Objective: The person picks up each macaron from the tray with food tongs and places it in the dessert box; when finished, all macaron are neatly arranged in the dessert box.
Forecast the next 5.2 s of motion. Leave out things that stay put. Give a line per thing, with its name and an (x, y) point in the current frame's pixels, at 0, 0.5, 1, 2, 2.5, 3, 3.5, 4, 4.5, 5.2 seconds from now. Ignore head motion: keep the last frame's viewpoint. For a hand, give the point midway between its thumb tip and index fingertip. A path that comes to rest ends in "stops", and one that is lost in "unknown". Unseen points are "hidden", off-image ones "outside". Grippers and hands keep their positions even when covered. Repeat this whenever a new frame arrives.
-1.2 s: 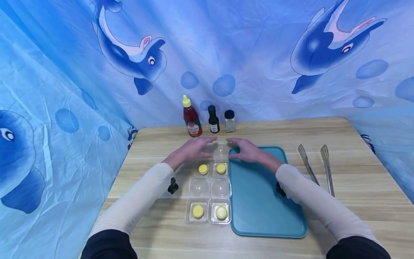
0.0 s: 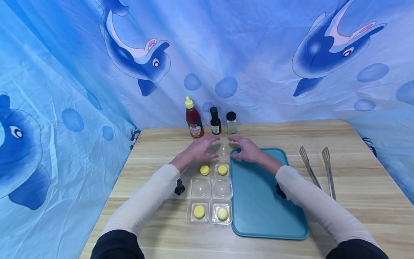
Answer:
clear plastic dessert box lid: (223, 150) (224, 146) (224, 149) (223, 154) (221, 162) (221, 167) stops
left hand: (216, 147) (215, 145) (215, 149) (214, 152) (213, 162) (214, 166) stops
right hand: (226, 147) (227, 142) (229, 146) (228, 158) (222, 163) (222, 167) stops

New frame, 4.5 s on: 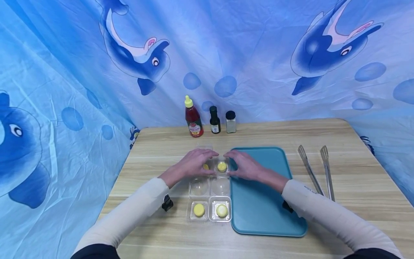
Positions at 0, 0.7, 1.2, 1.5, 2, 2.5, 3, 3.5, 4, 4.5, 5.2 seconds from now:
clear plastic dessert box lid: (205, 148) (205, 148) (205, 148) (205, 148) (205, 148) (205, 148) (205, 148) (203, 151) (204, 146) (203, 145) (201, 163)
left hand: (214, 165) (214, 166) (214, 166) (214, 166) (213, 167) (213, 161) (193, 142) (191, 148) (192, 145) (194, 141) (193, 161)
right hand: (222, 166) (222, 166) (221, 166) (222, 166) (221, 165) (220, 162) (211, 147) (208, 147) (207, 145) (208, 143) (201, 162)

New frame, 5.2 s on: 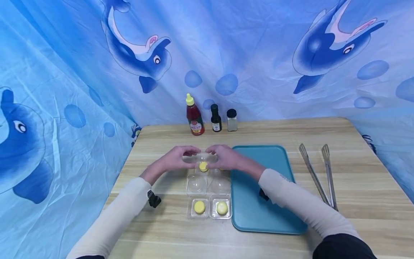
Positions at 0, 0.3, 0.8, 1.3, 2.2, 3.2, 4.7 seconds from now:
left hand: (194, 159) (195, 162) (195, 165) (195, 164) (195, 166) (203, 170) (211, 186)
right hand: (202, 160) (202, 163) (201, 165) (201, 164) (201, 167) (220, 167) (224, 185)

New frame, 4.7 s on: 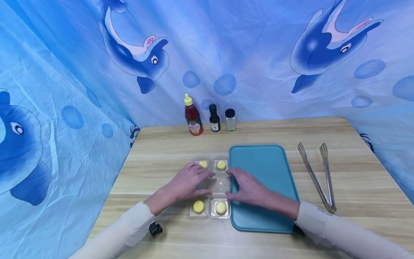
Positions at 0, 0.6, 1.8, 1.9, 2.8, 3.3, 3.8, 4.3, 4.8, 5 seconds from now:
clear plastic dessert box lid: (219, 184) (220, 180) (221, 178) (221, 178) (221, 191) (220, 205) stops
left hand: (209, 186) (212, 180) (211, 174) (212, 175) (214, 193) (212, 209) stops
right hand: (223, 184) (223, 180) (229, 179) (231, 180) (223, 195) (221, 209) stops

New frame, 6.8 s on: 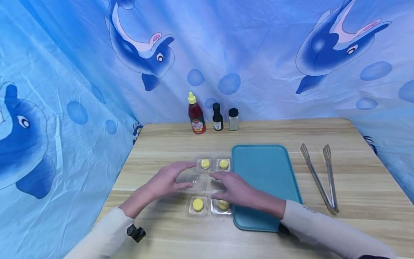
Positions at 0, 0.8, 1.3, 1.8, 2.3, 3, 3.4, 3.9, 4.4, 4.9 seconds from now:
clear plastic dessert box lid: (197, 183) (196, 183) (196, 183) (196, 180) (201, 175) (206, 172) (207, 169) (209, 173) (207, 173) (205, 177)
left hand: (191, 177) (185, 184) (184, 182) (185, 180) (190, 175) (199, 174) (201, 171) (199, 171) (196, 174) (195, 179)
right hand: (207, 187) (199, 185) (197, 183) (197, 181) (201, 173) (211, 170) (214, 173) (216, 178) (208, 178) (205, 179)

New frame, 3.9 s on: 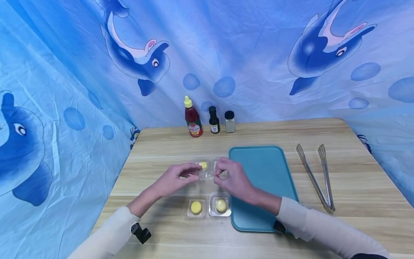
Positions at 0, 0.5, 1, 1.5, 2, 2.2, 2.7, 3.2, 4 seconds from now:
clear plastic dessert box lid: (206, 175) (204, 175) (202, 180) (203, 188) (199, 203) (198, 205) stops
left hand: (196, 174) (193, 176) (192, 181) (193, 191) (191, 205) (190, 207) stops
right hand: (213, 180) (204, 180) (202, 181) (203, 190) (201, 204) (200, 206) (198, 208) stops

